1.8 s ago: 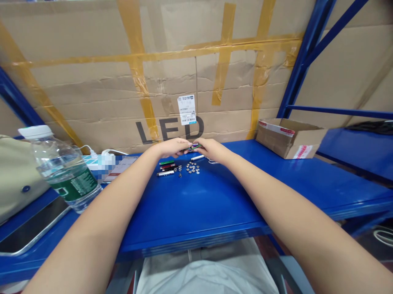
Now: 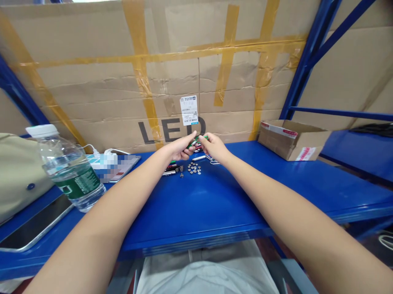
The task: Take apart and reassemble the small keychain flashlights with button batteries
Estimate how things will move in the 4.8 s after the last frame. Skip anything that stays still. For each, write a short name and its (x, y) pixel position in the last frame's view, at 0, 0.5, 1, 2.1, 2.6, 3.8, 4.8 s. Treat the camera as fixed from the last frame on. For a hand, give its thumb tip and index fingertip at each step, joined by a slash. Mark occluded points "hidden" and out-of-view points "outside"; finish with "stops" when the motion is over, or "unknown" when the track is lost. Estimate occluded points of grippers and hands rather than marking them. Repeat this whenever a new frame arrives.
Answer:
green keychain flashlight: (192, 145) (190, 146) hidden (187, 147) (184, 151) (184, 153) (174, 161)
green carabiner clip: (203, 138) (197, 141) (209, 131) hidden hidden hidden hidden
left hand: (199, 132)/(195, 145) (198, 138)/(192, 147) (200, 153)/(195, 156) (191, 151)/(194, 148) (191, 145)/(188, 153) (194, 151)/(188, 155) (188, 162)/(190, 162)
right hand: (197, 135)/(202, 143) (196, 146)/(200, 146) (202, 133)/(200, 144) (195, 150)/(198, 155) (195, 152)/(194, 156) (194, 153)/(197, 159) (203, 156)/(205, 161)

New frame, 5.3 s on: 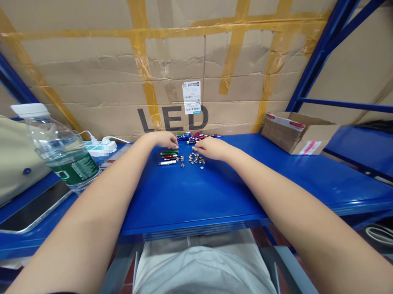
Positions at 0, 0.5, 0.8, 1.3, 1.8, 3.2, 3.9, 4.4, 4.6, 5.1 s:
silver keychain flashlight: (198, 150) (198, 150) (198, 150) (198, 150) (202, 149) (193, 137) (195, 137) (197, 134) (197, 135) (191, 128)
left hand: (177, 150)/(177, 149) (189, 149)/(192, 148) (183, 151)/(185, 150) (183, 153)/(184, 153) (194, 155)/(197, 157) (198, 139)/(197, 142) (198, 139)/(196, 142) (198, 137)/(194, 138) (197, 137)/(193, 138) (199, 131)/(194, 134)
right hand: (195, 149)/(199, 155) (196, 149)/(199, 156) (203, 163)/(210, 164) (204, 160)/(204, 161) (205, 146)/(203, 146) (200, 140)/(200, 145) (201, 138)/(200, 141) (202, 135)/(201, 139) (202, 138)/(202, 139) (206, 134)/(203, 136)

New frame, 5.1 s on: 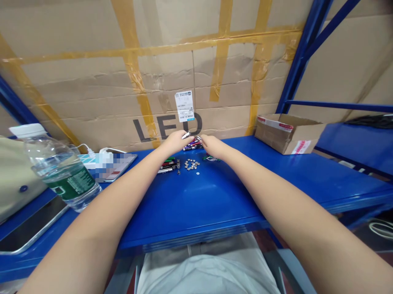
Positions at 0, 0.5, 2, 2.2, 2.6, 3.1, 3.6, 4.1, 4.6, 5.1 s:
silver keychain flashlight: (185, 136) (186, 142) (184, 150) (181, 151) (184, 154) (184, 154) (183, 154) (184, 152) (185, 153) (184, 162)
left hand: (193, 138)/(188, 141) (190, 141)/(190, 145) (185, 150)/(184, 154) (186, 152)/(186, 146) (188, 156)/(188, 154) (188, 154)/(185, 160) (188, 156)/(184, 152) (184, 147)/(183, 157) (187, 153)/(190, 153) (189, 165)/(191, 164)
right hand: (200, 140)/(198, 143) (204, 146)/(203, 148) (190, 152)/(192, 153) (192, 152)/(193, 154) (196, 156)/(196, 157) (192, 155)/(195, 158) (194, 156)/(193, 157) (193, 154)/(195, 155) (194, 153)/(196, 155) (198, 163)/(199, 164)

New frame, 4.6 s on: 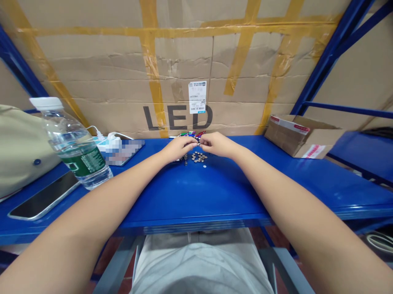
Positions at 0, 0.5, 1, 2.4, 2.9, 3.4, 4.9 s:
silver keychain flashlight: (194, 144) (191, 153) (193, 148) (175, 152) (173, 150) (173, 149) hidden
left hand: (196, 144)/(198, 145) (196, 156)/(198, 156) (192, 148)/(199, 146) (172, 152)/(178, 152) (171, 151)/(178, 152) (173, 151)/(176, 151) (192, 139)/(195, 139)
right hand: (203, 146)/(205, 148) (205, 155)/(207, 157) (206, 152)/(206, 156) (198, 155)/(195, 157) (198, 154)/(196, 156) (199, 154)/(197, 156) (200, 144)/(201, 145)

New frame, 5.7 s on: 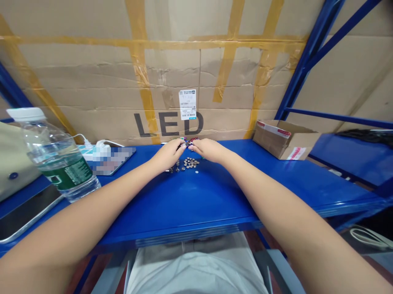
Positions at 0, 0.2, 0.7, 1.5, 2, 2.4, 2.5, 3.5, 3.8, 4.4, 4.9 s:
black keychain flashlight: (184, 145) (184, 144) (183, 143) (185, 144) (173, 142) (178, 149) (178, 149) (182, 151) stops
left hand: (186, 145)/(187, 146) (184, 145)/(186, 149) (186, 146)/(185, 149) (189, 151)/(187, 155) (176, 142)/(176, 145) (179, 151)/(183, 148) (179, 152)/(181, 149) (182, 154)/(185, 151) (183, 154)/(186, 150) (184, 151)/(182, 158) (186, 151)/(181, 155)
right hand: (189, 148)/(194, 151) (187, 144)/(194, 155) (187, 135)/(193, 150) (190, 131)/(194, 147) (206, 152)/(211, 156) (203, 152)/(202, 152) (199, 152)/(196, 153) (198, 153)/(201, 156) (187, 152)/(191, 155) stops

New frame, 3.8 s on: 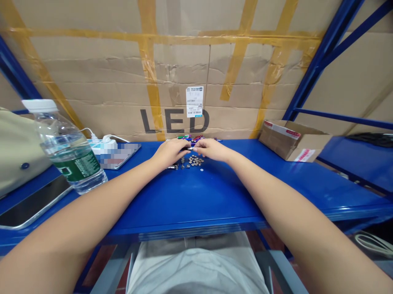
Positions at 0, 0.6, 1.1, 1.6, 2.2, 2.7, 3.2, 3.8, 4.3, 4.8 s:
black keychain flashlight: (187, 149) (188, 150) (187, 148) (190, 153) (182, 153) (171, 152) hidden hidden hidden hidden
left hand: (189, 151)/(191, 148) (190, 148)/(188, 155) (192, 148)/(187, 151) (196, 151)/(186, 160) (189, 155)/(192, 155) (169, 151)/(177, 152) (180, 151)/(185, 152) (179, 151)/(182, 153) (175, 148)/(177, 149) (179, 142)/(177, 141)
right hand: (194, 150)/(196, 153) (194, 152)/(196, 154) (194, 150)/(197, 152) (197, 150)/(198, 152) (202, 151)/(204, 154) (194, 156)/(193, 157) (190, 159)/(188, 160) (188, 161)/(186, 161) (190, 166)/(184, 168) (189, 164)/(185, 167)

